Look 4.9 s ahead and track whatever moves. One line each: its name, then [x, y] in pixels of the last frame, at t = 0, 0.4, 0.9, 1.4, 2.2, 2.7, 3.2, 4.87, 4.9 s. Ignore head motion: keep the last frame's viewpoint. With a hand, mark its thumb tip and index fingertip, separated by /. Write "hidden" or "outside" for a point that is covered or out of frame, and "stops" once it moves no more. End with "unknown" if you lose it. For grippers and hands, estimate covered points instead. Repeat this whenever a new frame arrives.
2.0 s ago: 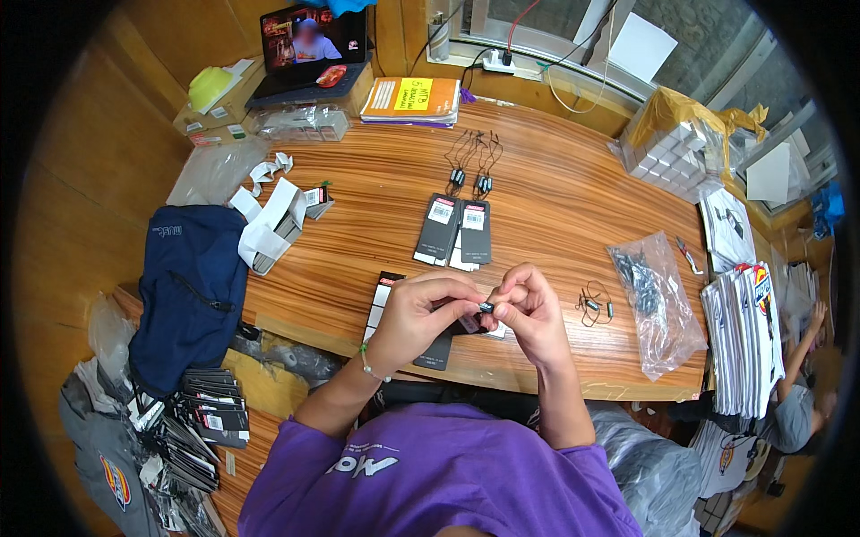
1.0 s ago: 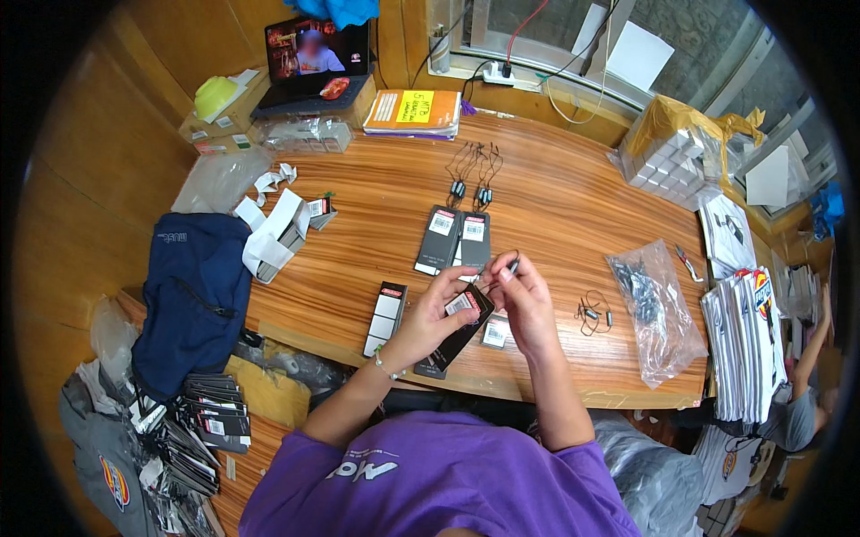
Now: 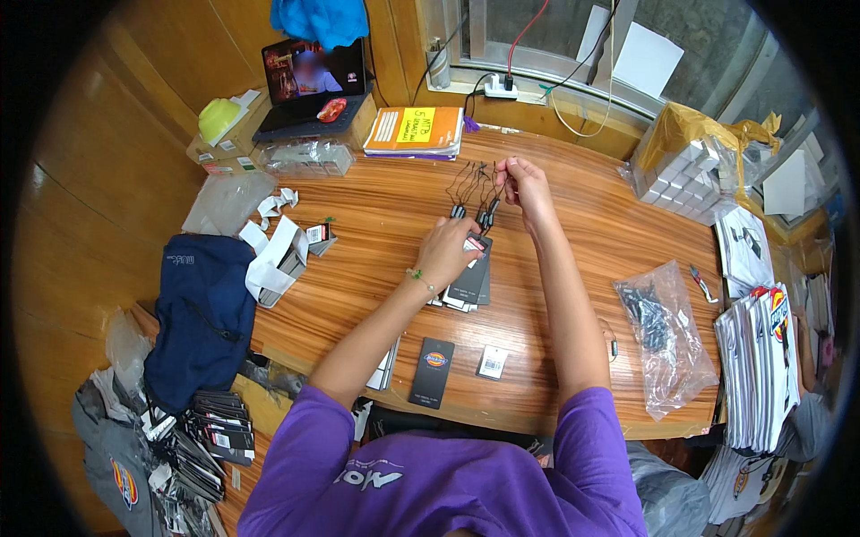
black hang tag with barcode card: [431, 372] [431, 372] [431, 372] [431, 375] [456, 377] [467, 373] [486, 380] [461, 332] [461, 334]
black string with plastic seal: [597, 342] [597, 342] [597, 342] [597, 342] [597, 342] [596, 345] [506, 361] hidden hidden
left hand: [479, 256]/[474, 232] [445, 269]/[425, 220] [430, 375]/[428, 333] [433, 374]/[436, 338] [456, 368]/[466, 357] [458, 364]/[469, 357] [487, 377]/[496, 371] [459, 332]/[459, 316] [459, 332]/[459, 317]
right hand: [509, 158]/[498, 167] [491, 170]/[484, 172] [523, 223]/[524, 213] [500, 365]/[511, 345] [549, 342]/[555, 338] [621, 333]/[624, 337] [514, 357]/[511, 348] [477, 344]/[483, 345] [477, 345]/[482, 346]

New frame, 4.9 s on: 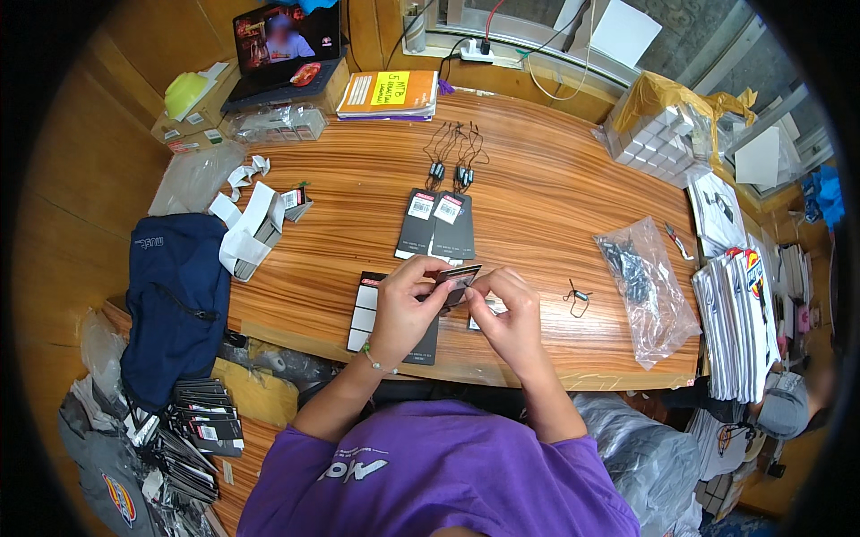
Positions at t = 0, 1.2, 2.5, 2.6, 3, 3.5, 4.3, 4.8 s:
black hang tag with barcode card: [456, 283] [459, 283] [464, 270] [463, 269] [469, 272] [463, 291] [457, 285] [473, 308]
black string with plastic seal: hidden hidden [465, 300] [463, 294] [466, 299] [478, 287] [468, 285] [468, 293]
left hand: [452, 283]/[451, 267] [455, 285]/[458, 270] [453, 286]/[454, 280] [452, 285]/[454, 277] [457, 286]/[460, 278] [459, 297]/[462, 284] [420, 295]/[421, 250] [374, 295]/[374, 263]
right hand: [472, 293]/[478, 295] [475, 284]/[480, 286] [471, 280]/[471, 283] [468, 279]/[468, 287] [472, 278]/[472, 282] [465, 296]/[472, 283] [540, 262]/[530, 264] [505, 276]/[503, 272]

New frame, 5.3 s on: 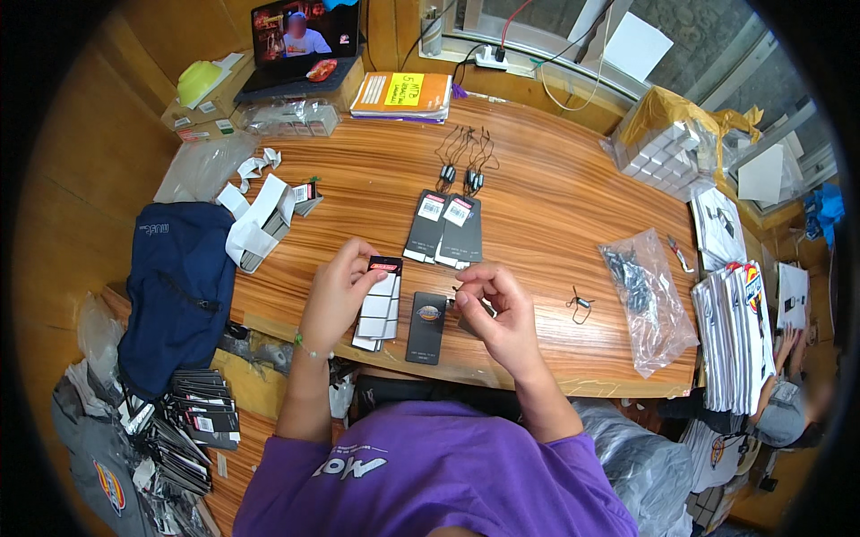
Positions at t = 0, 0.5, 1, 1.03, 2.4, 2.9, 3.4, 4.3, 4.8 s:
black hang tag with barcode card: [477, 314] [479, 309] [471, 310] [471, 311] [486, 324] [457, 315] [454, 315] [449, 313] [449, 309]
black string with plastic seal: [458, 290] [456, 290] [457, 286] [458, 287] [482, 292] [481, 280] [501, 276] [464, 282] [463, 283]
narrow tag with white squares: [379, 297] [396, 293] [432, 292] [433, 292] hidden [466, 338] hidden hidden hidden
left hand: [383, 272]/[375, 260] [408, 275]/[401, 264] [449, 298]/[449, 283] [449, 299]/[449, 284] [454, 295]/[456, 292] [466, 300]/[467, 271] [459, 293]/[462, 287] [457, 289]/[458, 284] [455, 288]/[455, 284]
right hand: [461, 296]/[461, 279] [456, 298]/[461, 278] [464, 293]/[474, 277] [465, 294]/[475, 277] [536, 268]/[522, 269] [523, 265]/[511, 263] [557, 256]/[548, 253] [473, 295]/[475, 287] [471, 294]/[475, 284]

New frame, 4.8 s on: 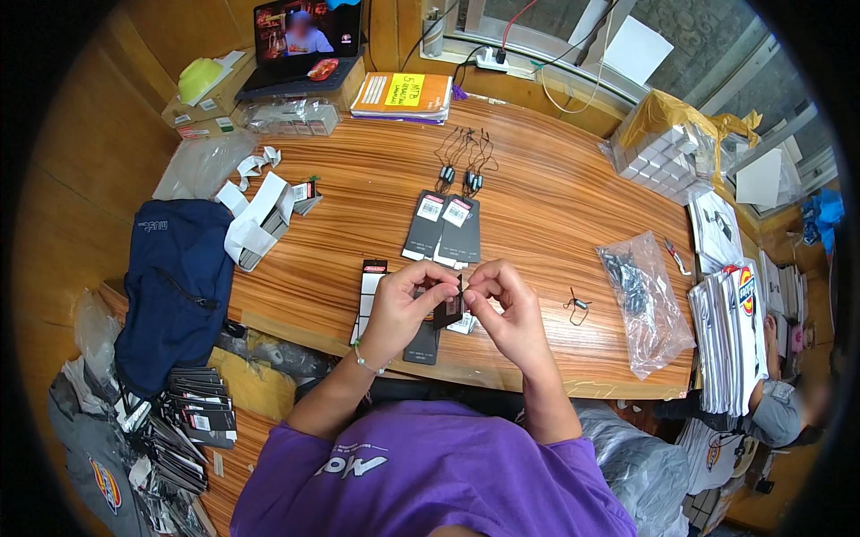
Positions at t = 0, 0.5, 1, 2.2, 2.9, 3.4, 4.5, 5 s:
black hang tag with barcode card: [447, 309] [444, 318] [441, 333] [459, 305] [448, 321] [453, 317] [419, 311] [430, 330]
black string with plastic seal: [461, 283] [462, 302] [460, 299] [503, 267] [496, 299] [507, 292] [499, 279] [509, 292]
narrow tag with white squares: hidden hidden hidden hidden hidden hidden [427, 325] [423, 346]
left hand: [453, 288]/[453, 284] [455, 302]/[457, 301] [457, 298]/[454, 298] [481, 331]/[475, 269] [463, 338]/[463, 311] [474, 339]/[473, 303] [436, 266]/[476, 277] [454, 322]/[483, 300]
right hand: [469, 294]/[474, 284] [465, 306]/[473, 298] [455, 308]/[463, 301] [493, 280]/[488, 274] [608, 259]/[594, 271] [633, 257]/[615, 267] [625, 255]/[605, 262] [643, 260]/[623, 266]

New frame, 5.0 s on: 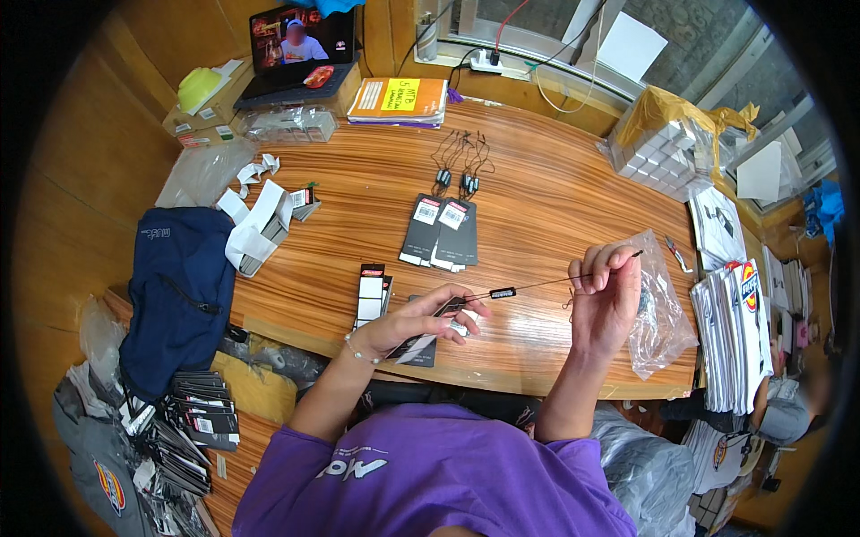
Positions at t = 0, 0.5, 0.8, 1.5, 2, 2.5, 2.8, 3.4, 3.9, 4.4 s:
black hang tag with barcode card: [425, 332] [429, 300] [433, 308] [414, 336] [440, 376] [442, 333] [459, 382] [501, 389] [497, 384] [500, 394]
black string with plastic seal: [503, 293] [492, 284] [488, 283] [472, 289] [504, 344] [500, 313] [532, 316] [565, 342] [553, 327] [549, 310]
narrow tag with white squares: [418, 348] [430, 334] [437, 326] [405, 351] [437, 392] [451, 409] [459, 419] [520, 404] [504, 414] hidden
left hand: [448, 324]/[479, 302] [448, 320]/[460, 288] [445, 313]/[459, 284] [433, 295]/[447, 299] [454, 365]/[484, 355] [472, 361]/[474, 344] [456, 336]/[471, 342] [513, 388]/[543, 336] [505, 371]/[520, 339] [499, 382]/[514, 355]
right hand: [638, 258]/[618, 264] [633, 259]/[611, 267] [631, 258]/[608, 266] [615, 265]/[592, 272] [629, 264]/[606, 272] [637, 265]/[614, 271] [663, 260]/[645, 261] [683, 266]/[662, 269] [696, 238]/[672, 241] [643, 189]/[610, 193]

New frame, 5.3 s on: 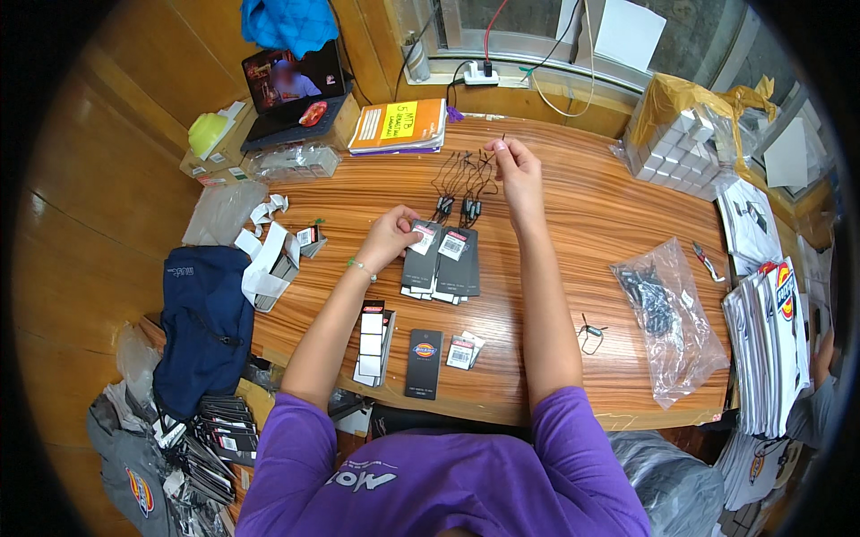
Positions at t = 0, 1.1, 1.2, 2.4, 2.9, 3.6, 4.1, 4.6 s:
black hang tag with barcode card: [423, 364] [423, 364] [423, 364] [423, 368] [446, 361] [456, 368] [471, 393] [468, 400]
black string with plastic seal: [591, 333] [591, 333] [591, 333] [591, 333] [591, 333] [601, 322] [492, 344] [503, 358]
left hand: [422, 236]/[418, 222] [419, 299]/[387, 242] [417, 305]/[385, 248] [429, 366]/[430, 335] [443, 362]/[447, 345] [452, 357]/[458, 346] [475, 386]/[480, 375] [469, 386]/[475, 379]
right hand: [497, 142]/[487, 150] [465, 143]/[465, 142] [465, 143]/[469, 137] [480, 345]/[487, 333] [458, 361]/[468, 330] [598, 326]/[607, 313] [489, 344]/[495, 329] [589, 309]/[594, 291]

